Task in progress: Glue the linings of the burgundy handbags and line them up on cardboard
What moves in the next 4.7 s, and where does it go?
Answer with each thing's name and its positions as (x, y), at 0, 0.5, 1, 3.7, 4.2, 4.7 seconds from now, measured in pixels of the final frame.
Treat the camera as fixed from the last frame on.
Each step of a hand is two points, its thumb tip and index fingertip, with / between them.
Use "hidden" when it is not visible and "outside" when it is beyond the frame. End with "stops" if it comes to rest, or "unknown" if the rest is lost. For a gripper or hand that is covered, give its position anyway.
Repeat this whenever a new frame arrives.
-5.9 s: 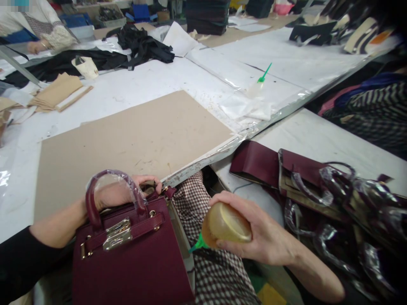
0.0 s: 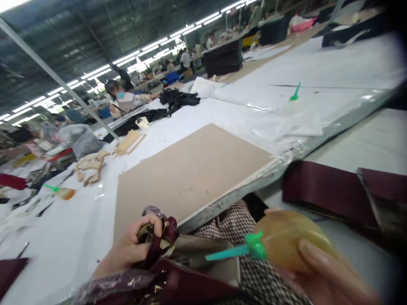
burgundy handbag: (175, 275) (142, 260) (187, 254) hidden hidden (244, 253)
amber glue bottle with green nozzle: (289, 242) (297, 236) (306, 229) hidden hidden (338, 303)
left hand: (163, 243)/(155, 237) (147, 227)/(149, 225) (161, 225)/(157, 217) unknown

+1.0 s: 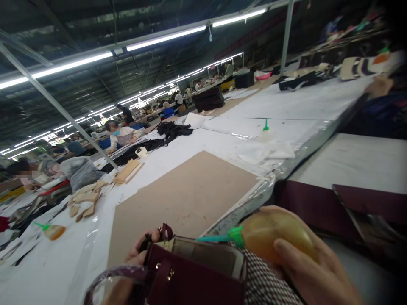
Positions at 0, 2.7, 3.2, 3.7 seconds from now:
burgundy handbag: (184, 280) hidden hidden (241, 277)
amber glue bottle with green nozzle: (275, 238) hidden hidden outside

